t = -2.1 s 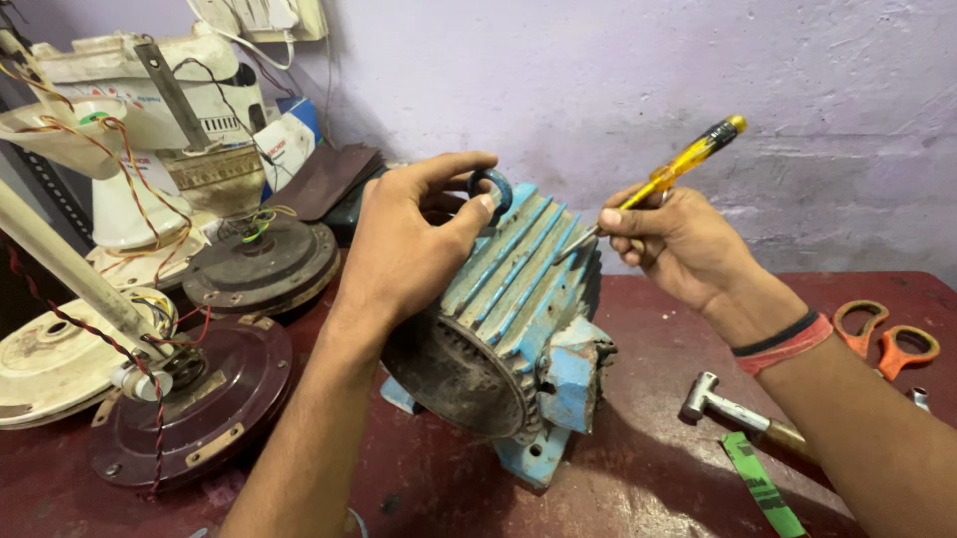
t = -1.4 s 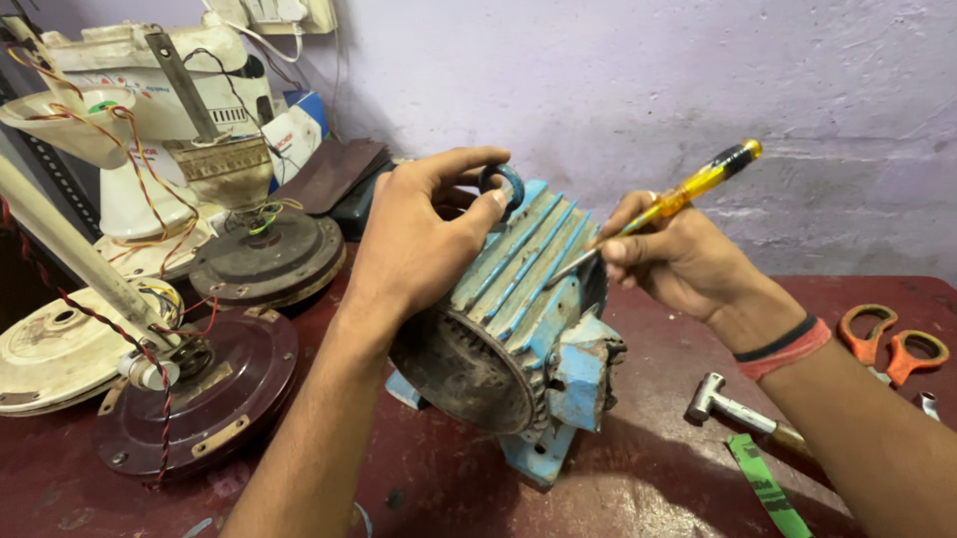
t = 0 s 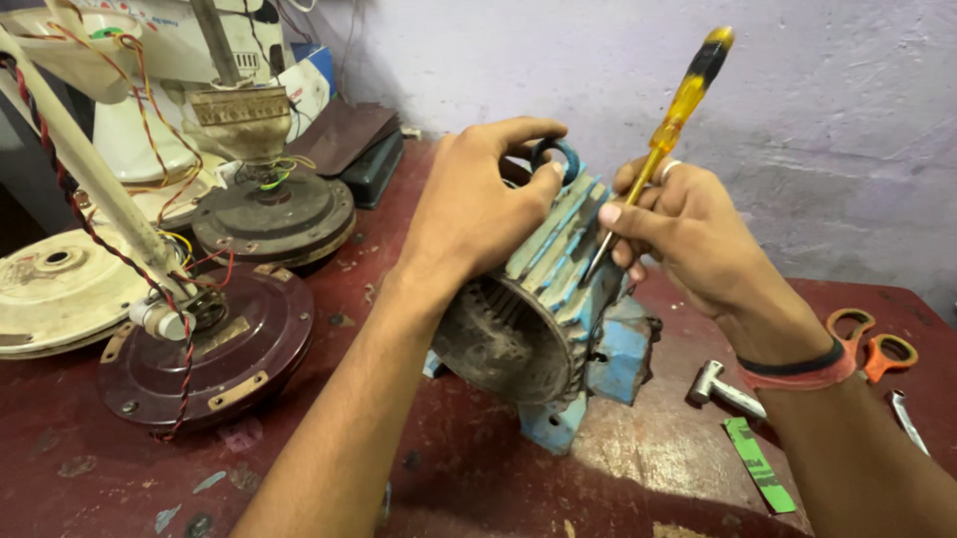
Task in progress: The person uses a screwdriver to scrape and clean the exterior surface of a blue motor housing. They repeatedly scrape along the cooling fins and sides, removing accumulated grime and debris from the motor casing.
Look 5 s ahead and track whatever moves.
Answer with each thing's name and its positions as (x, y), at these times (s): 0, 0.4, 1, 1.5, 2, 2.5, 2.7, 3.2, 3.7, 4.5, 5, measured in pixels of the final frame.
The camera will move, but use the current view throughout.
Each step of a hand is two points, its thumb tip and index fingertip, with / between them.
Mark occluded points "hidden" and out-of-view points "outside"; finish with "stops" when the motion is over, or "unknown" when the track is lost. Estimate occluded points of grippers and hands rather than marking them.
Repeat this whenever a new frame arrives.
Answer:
yellow screwdriver with black tape: (658, 152) (649, 155) (648, 155) (664, 154) (638, 165) (727, 110) (892, 110) (876, 116) outside (693, 129) (662, 160)
right hand: (610, 201)/(617, 185) (608, 207)/(618, 190) (607, 204)/(614, 188) (618, 202)/(621, 199) (594, 223)/(601, 221) (687, 148)/(682, 159) (883, 101)/(875, 110) (883, 162)/(868, 162) outside (670, 148)/(655, 137) (652, 160)/(646, 167)

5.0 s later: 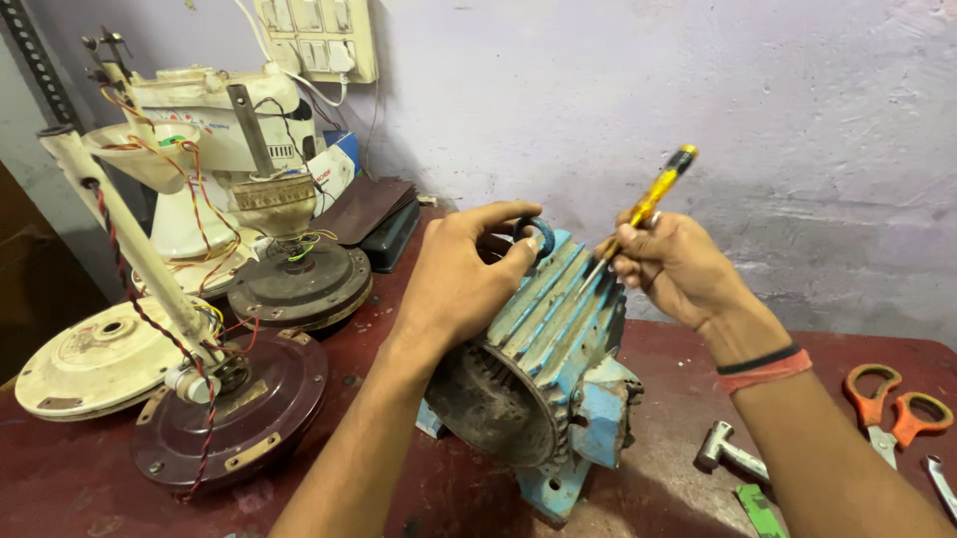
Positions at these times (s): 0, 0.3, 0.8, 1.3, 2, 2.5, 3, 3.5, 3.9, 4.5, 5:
yellow screwdriver with black tape: (634, 223) (650, 214) (643, 214) (632, 221) (657, 192) (643, 213) (606, 215) (617, 209) (614, 212) (647, 216) (617, 234)
right hand: (625, 224)/(620, 229) (635, 217)/(629, 221) (625, 230)/(621, 226) (619, 226)/(616, 225) (629, 219)/(630, 212) (620, 220)/(619, 226) (597, 233)/(593, 228) (591, 230)/(589, 227) (589, 233)/(588, 227) (626, 231)/(618, 236) (605, 244)/(598, 242)

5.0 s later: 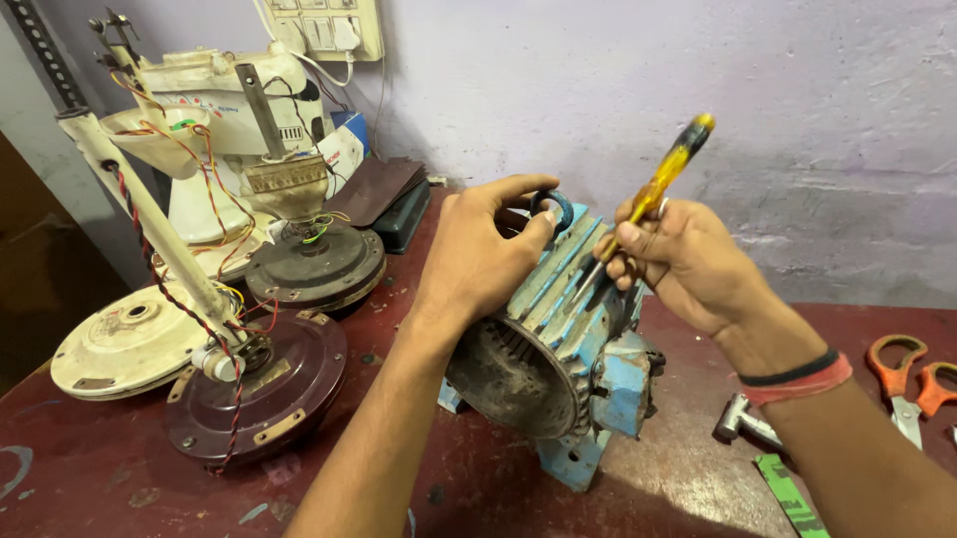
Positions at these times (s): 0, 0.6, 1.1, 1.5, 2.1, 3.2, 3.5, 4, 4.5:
yellow screwdriver with black tape: (641, 211) (687, 183) (636, 214) (651, 202) (658, 207) (666, 204) (651, 211) (639, 217) (631, 214)
right hand: (628, 222)/(621, 220) (653, 199)/(649, 200) (623, 227)/(618, 223) (624, 229)/(617, 227) (633, 231)/(630, 225) (628, 223)/(621, 225) (619, 229)/(611, 234) (622, 228)/(618, 225) (615, 230)/(607, 230)

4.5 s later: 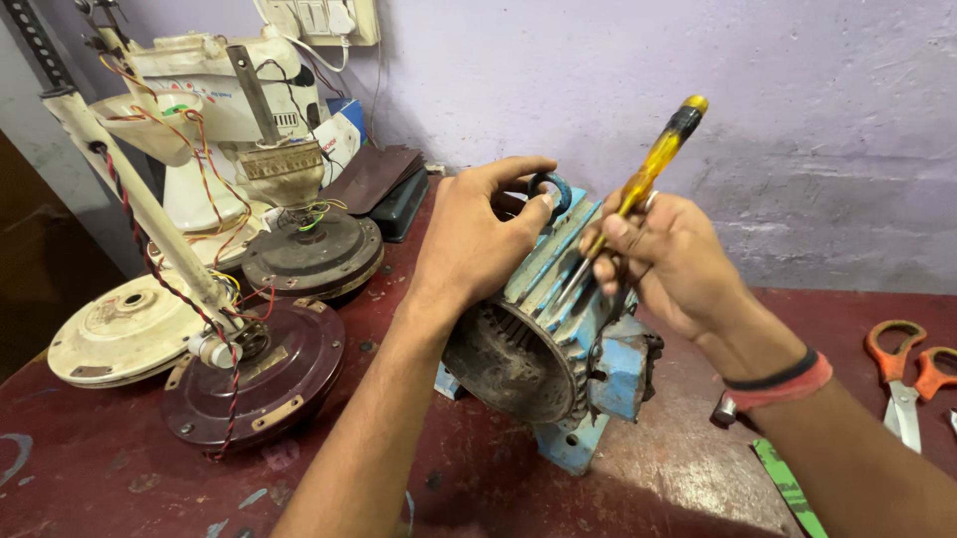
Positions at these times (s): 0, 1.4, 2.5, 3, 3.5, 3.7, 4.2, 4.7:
yellow screwdriver with black tape: (632, 197) (657, 151) (660, 162) (644, 175) (675, 173) (659, 167) (665, 168) (670, 167)
right hand: (616, 214)/(608, 214) (626, 173)/(626, 174) (640, 177)/(634, 182) (627, 196)/(628, 197) (656, 185)/(646, 186) (640, 193)/(631, 194) (642, 187)/(636, 190) (631, 189)/(626, 192)

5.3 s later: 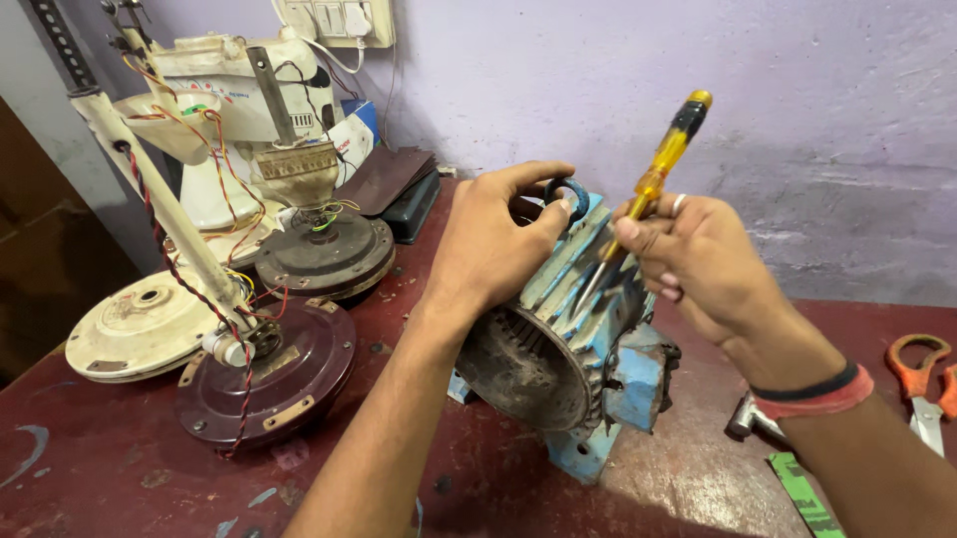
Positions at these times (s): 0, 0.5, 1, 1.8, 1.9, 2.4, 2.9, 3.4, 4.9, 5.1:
yellow screwdriver with black tape: (643, 199) (663, 194) (665, 193) (658, 197) (674, 194) (671, 187) (663, 182) (693, 170) (947, 95) (799, 121)
right hand: (624, 227)/(615, 231) (642, 216)/(634, 218) (636, 222)/(630, 218) (628, 230)/(622, 228) (639, 222)/(633, 219) (637, 222)/(628, 223) (640, 216)/(633, 212) (663, 192)/(656, 191) outside/(927, 107) (751, 122)/(750, 128)

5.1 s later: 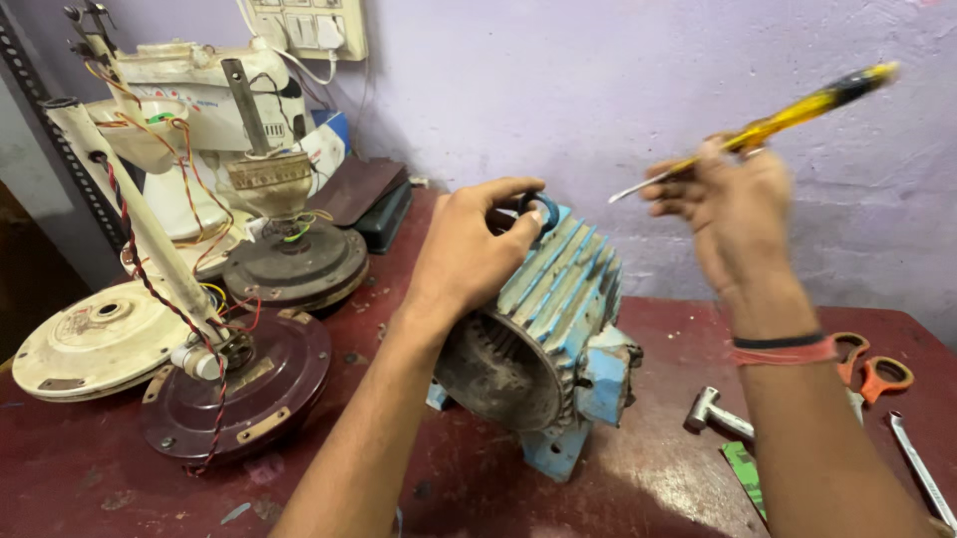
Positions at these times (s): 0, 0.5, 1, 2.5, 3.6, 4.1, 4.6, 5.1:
yellow screwdriver with black tape: (748, 138) (679, 171) (676, 167) (681, 169) (683, 173) (682, 169) (677, 163) (665, 159)
right hand: (706, 138)/(706, 143) (640, 196)/(653, 175) (641, 193)/(651, 173) (639, 194)/(653, 182) (632, 201)/(649, 185) (630, 201)/(643, 187) (625, 203)/(638, 187) (623, 207)/(633, 186)

